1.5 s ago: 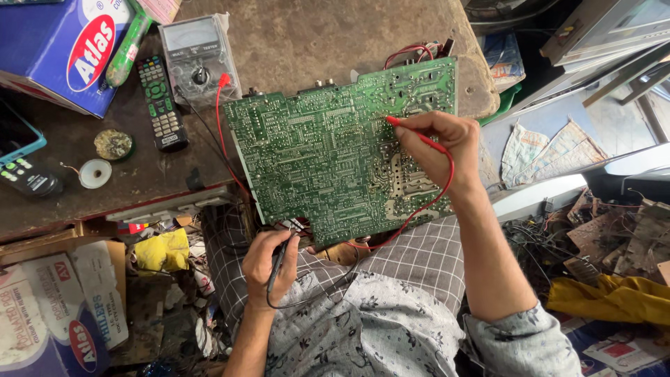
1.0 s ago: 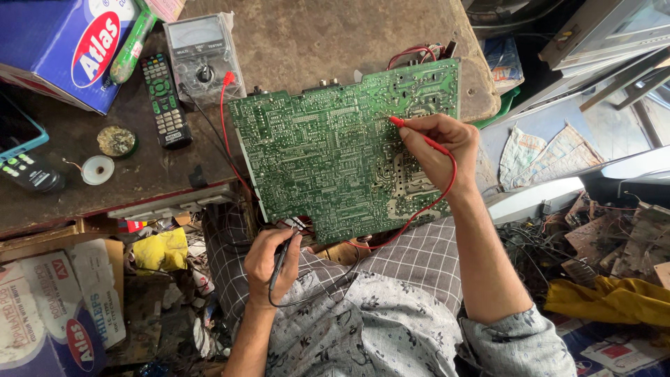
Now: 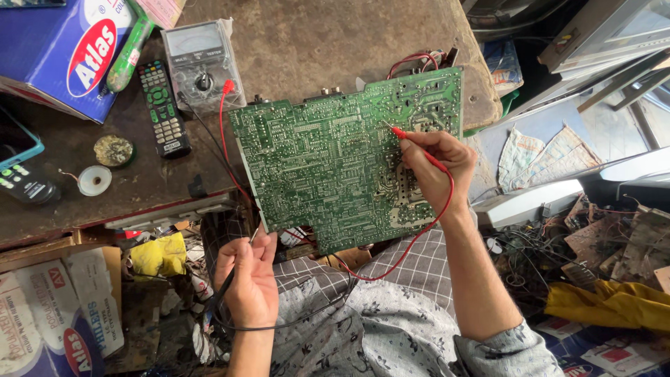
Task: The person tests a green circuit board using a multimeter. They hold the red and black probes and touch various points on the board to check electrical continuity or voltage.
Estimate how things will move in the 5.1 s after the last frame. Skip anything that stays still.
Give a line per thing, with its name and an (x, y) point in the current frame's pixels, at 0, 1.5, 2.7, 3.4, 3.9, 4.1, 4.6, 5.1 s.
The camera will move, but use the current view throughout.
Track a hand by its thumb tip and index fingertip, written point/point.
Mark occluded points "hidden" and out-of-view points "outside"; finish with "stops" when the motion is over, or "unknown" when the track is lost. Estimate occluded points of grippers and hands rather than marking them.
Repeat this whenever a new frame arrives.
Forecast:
red multimeter probe: (419, 149) (421, 150) (432, 133) (435, 135) (434, 135) (440, 131) (449, 136) (455, 129)
black multimeter probe: (229, 279) (248, 270) (252, 264) (255, 262) (257, 262) (258, 261) (268, 261) (267, 261)
left hand: (243, 248)/(245, 244) (265, 245)/(265, 239) (271, 239)/(264, 236) (274, 234)/(267, 233) (276, 234)/(269, 233) (277, 235)/(270, 231) (287, 234)/(279, 233) (284, 238)/(278, 238)
right hand: (408, 143)/(408, 137) (412, 145)/(416, 135) (426, 120)/(432, 123) (427, 121)/(436, 124) (427, 120)/(435, 119) (429, 119)/(438, 117) (439, 122)/(446, 123) (445, 119)/(454, 111)

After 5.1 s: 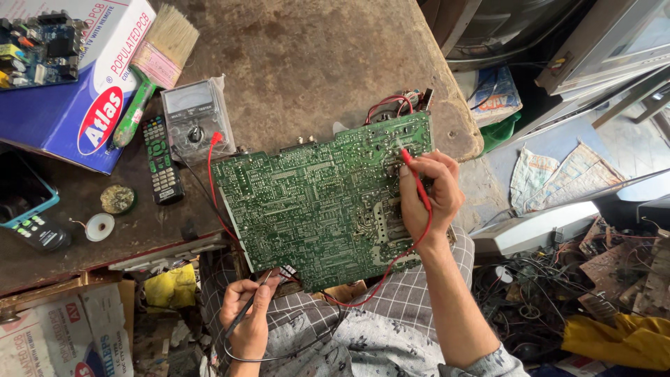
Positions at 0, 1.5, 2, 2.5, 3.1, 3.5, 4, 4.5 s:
red multimeter probe: (417, 178) (391, 198) (384, 183) (383, 192) (380, 190) (394, 193) (389, 210) (384, 207)
black multimeter probe: (246, 307) (276, 293) (284, 302) (284, 302) (281, 305) stops
left hand: (263, 284)/(259, 282) (297, 279)/(289, 272) (302, 290)/(296, 282) stops
right hand: (407, 168)/(414, 162) (380, 185)/(386, 185) (371, 173)/(374, 168) (371, 180)/(374, 178) (370, 180)/(371, 176) (382, 180)/(385, 181) (380, 199)/(382, 199) (374, 194)/(377, 194)

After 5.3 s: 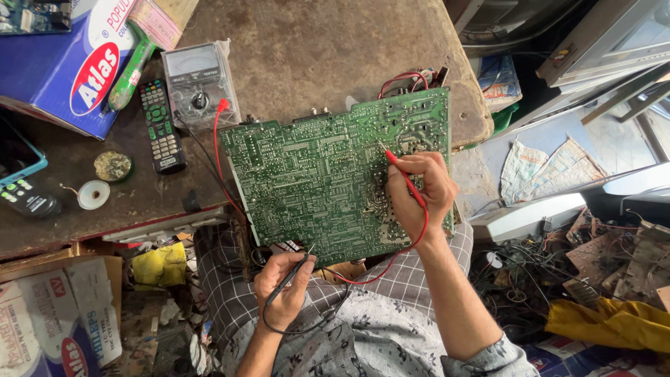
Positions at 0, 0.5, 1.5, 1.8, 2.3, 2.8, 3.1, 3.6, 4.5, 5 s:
red multimeter probe: (406, 179) (404, 179) (404, 183) (424, 186) (426, 167) (421, 151) (423, 148) (421, 145) stops
black multimeter probe: (288, 278) (289, 277) (288, 276) (294, 275) (315, 162) (351, 145) (354, 145) (354, 146) (352, 143) (357, 147)
left hand: (309, 264)/(303, 256) (309, 264)/(302, 256) (308, 265)/(302, 257) (316, 261)/(308, 251) (341, 146)/(336, 130) (372, 130)/(365, 124) (375, 133)/(368, 125) (375, 132)/(370, 123) (373, 129)/(365, 122) (376, 132)/(371, 127)
right hand: (395, 166)/(399, 165) (394, 165)/(397, 164) (394, 171)/(396, 170) (412, 173)/(417, 166) (415, 155)/(421, 151) (410, 139)/(418, 138) (410, 134)/(418, 134) (410, 132)/(417, 130) (406, 135)/(412, 131) (406, 135)/(411, 131)

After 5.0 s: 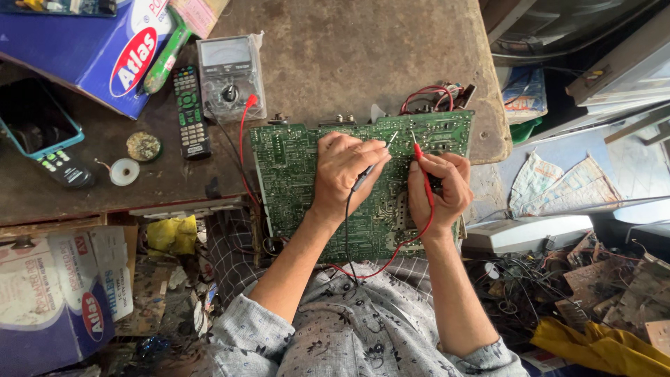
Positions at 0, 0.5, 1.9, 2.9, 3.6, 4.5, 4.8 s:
red multimeter probe: (424, 174) (424, 173) (426, 177) (428, 178) (426, 177) (429, 186) (429, 186)
right hand: (415, 163)/(420, 161) (417, 161)/(421, 159) (418, 162)/(422, 162) (418, 164)/(424, 165) (417, 163)/(421, 163) (421, 169)/(425, 173) (420, 170)/(425, 174)

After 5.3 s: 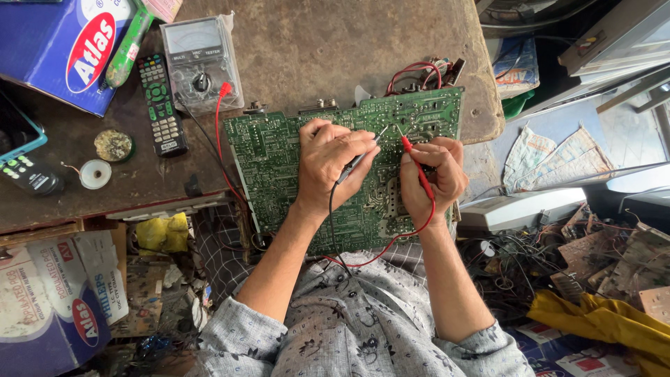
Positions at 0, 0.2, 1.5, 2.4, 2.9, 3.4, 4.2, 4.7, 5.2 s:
red multimeter probe: (419, 168) (418, 168) (419, 165) (393, 211) (370, 185) (356, 123) stops
black multimeter probe: (355, 160) (356, 161) (359, 158) (360, 229) (406, 195) (432, 184) (427, 169) (424, 164) (423, 164)
left hand: (378, 150)/(371, 147) (377, 149)/(371, 145) (379, 149)/(374, 146) (385, 224)/(387, 189) (376, 192)/(373, 172) (366, 125)/(355, 116) (367, 122)/(351, 102) stops
right hand: (408, 148)/(413, 154) (408, 148)/(413, 154) (408, 144)/(412, 148) (374, 228)/(390, 210) (408, 200)/(413, 185) (416, 158)/(426, 156) (411, 141)/(420, 141) (409, 139)/(414, 138) (408, 138)/(415, 135)

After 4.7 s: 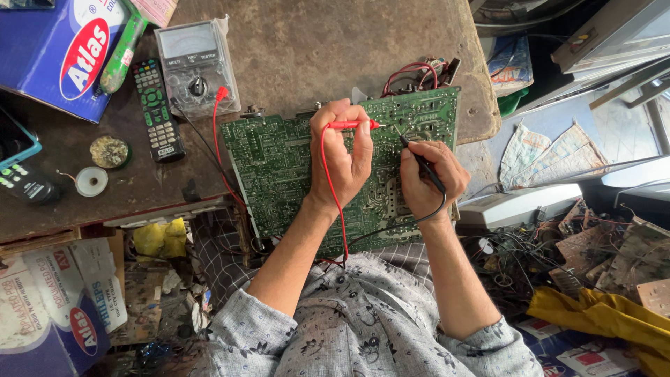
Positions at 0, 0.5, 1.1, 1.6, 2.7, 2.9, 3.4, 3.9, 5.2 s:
left hand: (365, 124)/(350, 105) (369, 124)/(349, 102) (372, 127)/(362, 113) (372, 124)/(354, 107) (377, 116)/(362, 100) (378, 117)/(362, 97) (379, 119)/(365, 104) (379, 118)/(368, 106) (366, 128)/(351, 119)

